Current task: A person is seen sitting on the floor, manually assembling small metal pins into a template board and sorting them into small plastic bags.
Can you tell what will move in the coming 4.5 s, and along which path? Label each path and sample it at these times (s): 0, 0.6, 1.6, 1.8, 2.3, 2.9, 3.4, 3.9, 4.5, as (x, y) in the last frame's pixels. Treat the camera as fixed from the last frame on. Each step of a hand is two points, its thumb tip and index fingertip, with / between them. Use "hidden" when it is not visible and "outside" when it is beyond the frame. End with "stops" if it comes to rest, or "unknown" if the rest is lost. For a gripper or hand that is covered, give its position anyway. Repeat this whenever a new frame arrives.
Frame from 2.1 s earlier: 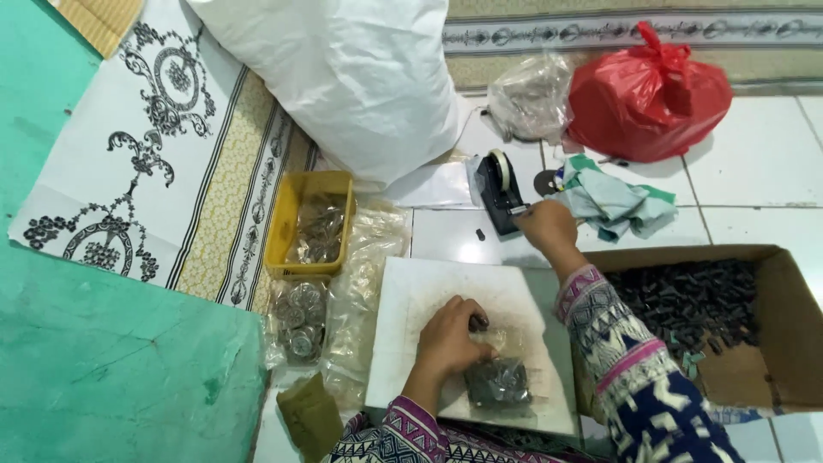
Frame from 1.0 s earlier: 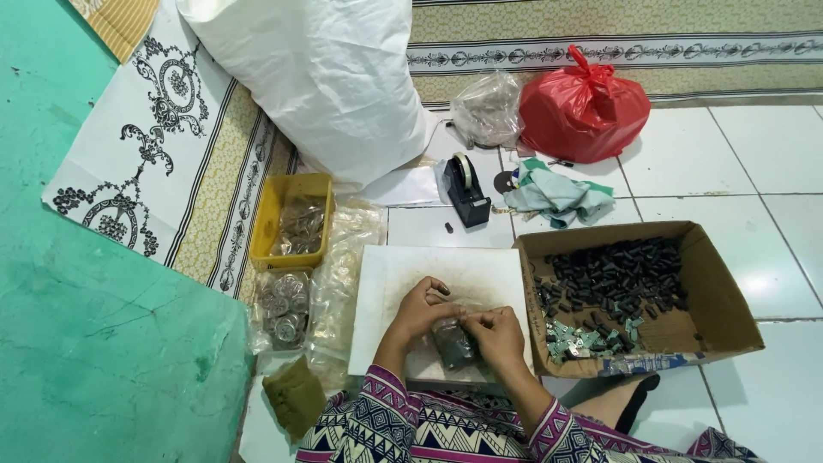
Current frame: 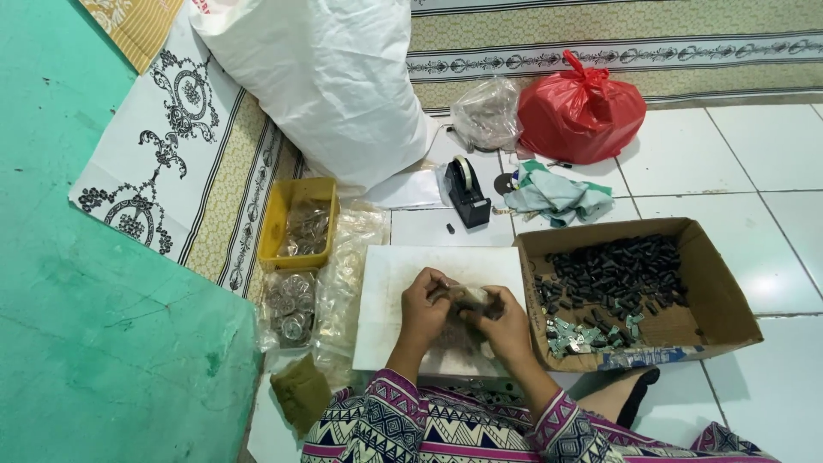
clear plastic bag of dark parts: (471, 300) (457, 302) (361, 253) (323, 235) (303, 239) stops
left hand: (451, 292)/(448, 288) (447, 315)/(429, 309) (339, 247)/(312, 258) (290, 239)/(274, 246) (332, 255)/(320, 253) (530, 311)/(537, 296) (594, 321)/(598, 312) (581, 320)/(584, 313) (594, 327)/(593, 308)
right hand: (457, 314)/(478, 292) (469, 312)/(486, 304) (366, 251)/(382, 240) (323, 226)/(342, 219) (341, 243)/(341, 229) (546, 295)/(542, 284) (612, 321)/(606, 318) (609, 322)/(606, 323) (596, 322)/(593, 319)

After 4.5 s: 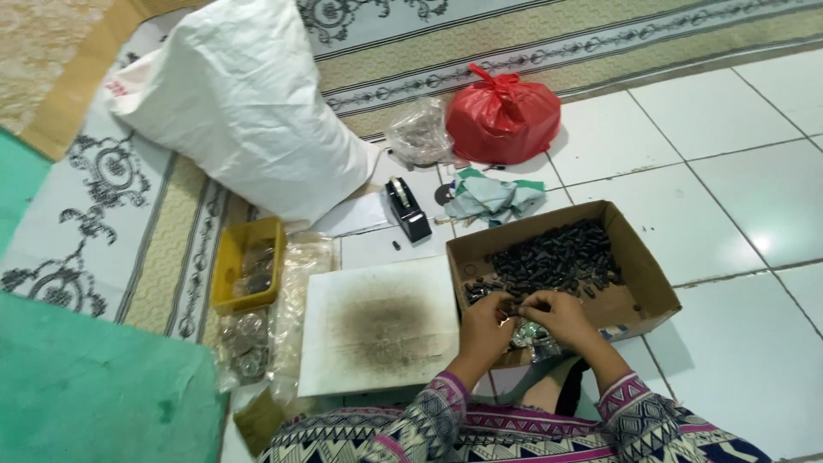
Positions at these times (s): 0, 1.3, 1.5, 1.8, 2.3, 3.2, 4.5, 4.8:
small black plastic piece: (511, 307) (404, 388) (396, 388) (392, 381) (381, 344) (385, 334) (356, 347) (356, 347)
small black plastic piece: hidden hidden hidden hidden hidden hidden (496, 324) (438, 381)
left hand: (515, 317)/(512, 299) (396, 400)/(392, 393) (386, 402)/(382, 394) (379, 395)/(376, 389) (367, 356)/(365, 346) (385, 352)/(382, 336) (495, 335)/(499, 321) (438, 394)/(439, 382)
right hand: (522, 312)/(522, 309) (400, 399)/(401, 399) (389, 401)/(386, 390) (384, 393)/(383, 390) (374, 356)/(377, 346) (422, 332)/(421, 312) (501, 318)/(498, 321) (440, 374)/(442, 378)

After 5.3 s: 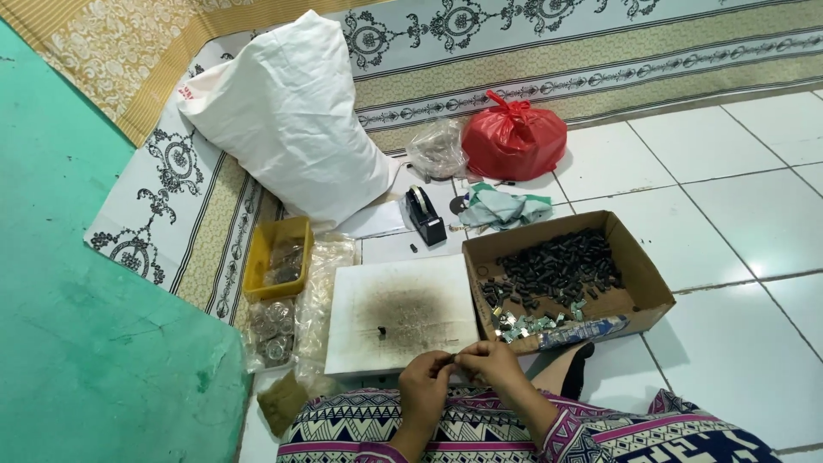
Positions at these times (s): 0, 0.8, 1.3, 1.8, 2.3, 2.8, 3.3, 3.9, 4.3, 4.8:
small black plastic piece: (454, 359) (449, 350) (456, 359) (455, 355) (439, 337) (404, 322) (382, 319) stops
left hand: (452, 366)/(451, 357) (452, 360)/(446, 349) (455, 366)/(452, 356) (458, 363)/(453, 355) (441, 342)/(438, 335) (371, 326)/(374, 315) (372, 325)/(376, 310) (405, 313)/(400, 292) (534, 312)/(538, 300) (532, 311)/(530, 279)
right hand: (457, 359)/(457, 359) (457, 348)/(454, 348) (462, 357)/(462, 359) (458, 354)/(457, 359) (442, 342)/(441, 337) (405, 325)/(407, 318) (390, 319)/(388, 315) (453, 300)/(444, 285) (583, 298)/(586, 295) (543, 277)/(554, 241)

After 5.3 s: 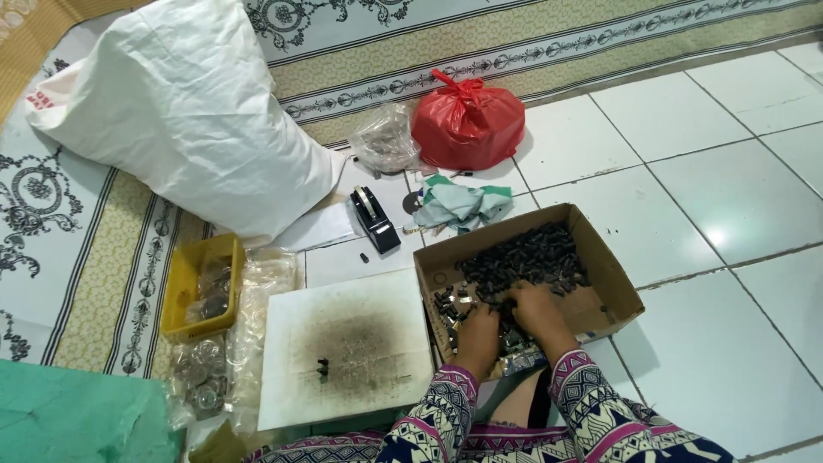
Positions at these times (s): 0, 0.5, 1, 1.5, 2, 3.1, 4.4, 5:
small black plastic piece: hidden hidden (438, 375) (451, 375) (479, 346) (401, 445) (335, 352) (332, 355)
left hand: (490, 329)/(492, 320) (492, 332)/(489, 319) (444, 388)/(434, 362) (453, 389)/(450, 367) (480, 355)/(478, 336) (406, 454)/(405, 436) (302, 362)/(300, 342) (306, 358)/(303, 341)
right hand: (515, 307)/(506, 297) (515, 318)/(512, 302) (468, 370)/(452, 346) (461, 380)/(454, 364) (488, 344)/(486, 339) (405, 451)/(407, 449) (340, 352)/(338, 345) (345, 354)/(339, 346)

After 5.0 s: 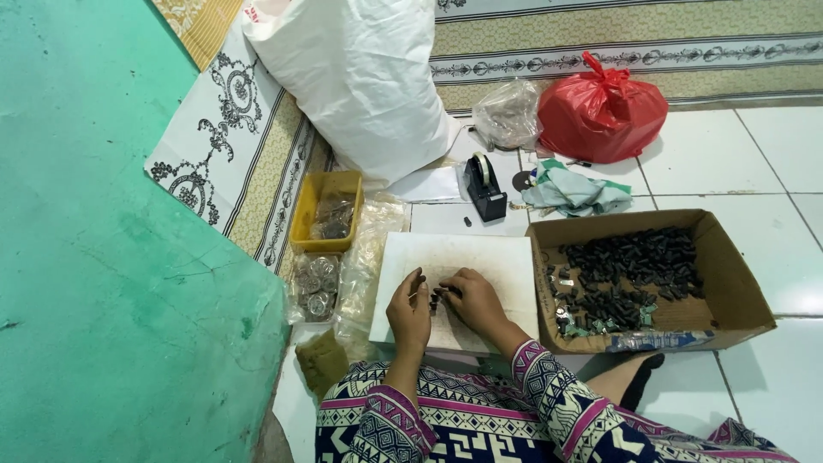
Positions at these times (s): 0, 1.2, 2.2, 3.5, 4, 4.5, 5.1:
small black plastic piece: hidden hidden (540, 333) (517, 382) (514, 379) (491, 337) (453, 285)
left hand: (421, 285)/(418, 270) (569, 295)/(567, 297) (542, 341)/(537, 327) (514, 389)/(514, 381) (514, 386)/(513, 378) (485, 343)/(487, 331) (420, 280)/(423, 271)
right hand: (449, 294)/(443, 285) (581, 299)/(577, 293) (549, 331)/(546, 339) (518, 386)/(520, 385) (516, 382)/(517, 382) (495, 346)/(491, 335) (457, 290)/(454, 281)

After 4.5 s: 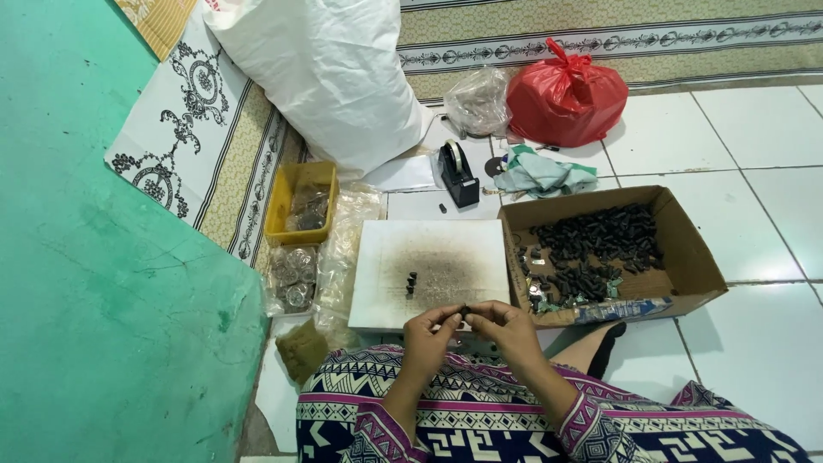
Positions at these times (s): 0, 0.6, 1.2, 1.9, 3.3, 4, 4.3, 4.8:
small black plastic piece: (464, 311) (428, 266) (415, 269) stops
small black plastic piece: hidden hidden hidden hidden (485, 338) (502, 322) (491, 330) (493, 334)
left hand: (459, 318)/(462, 306) (396, 262)/(399, 253) (400, 263)/(399, 254) (544, 284)/(553, 276) (486, 345)/(486, 335) stops
right hand: (469, 319)/(465, 310) (432, 271)/(429, 262) (431, 272)/(423, 263) (555, 285)/(554, 278) (488, 338)/(486, 336) (507, 324)/(502, 320) (498, 328)/(496, 325) (501, 332)/(499, 335)

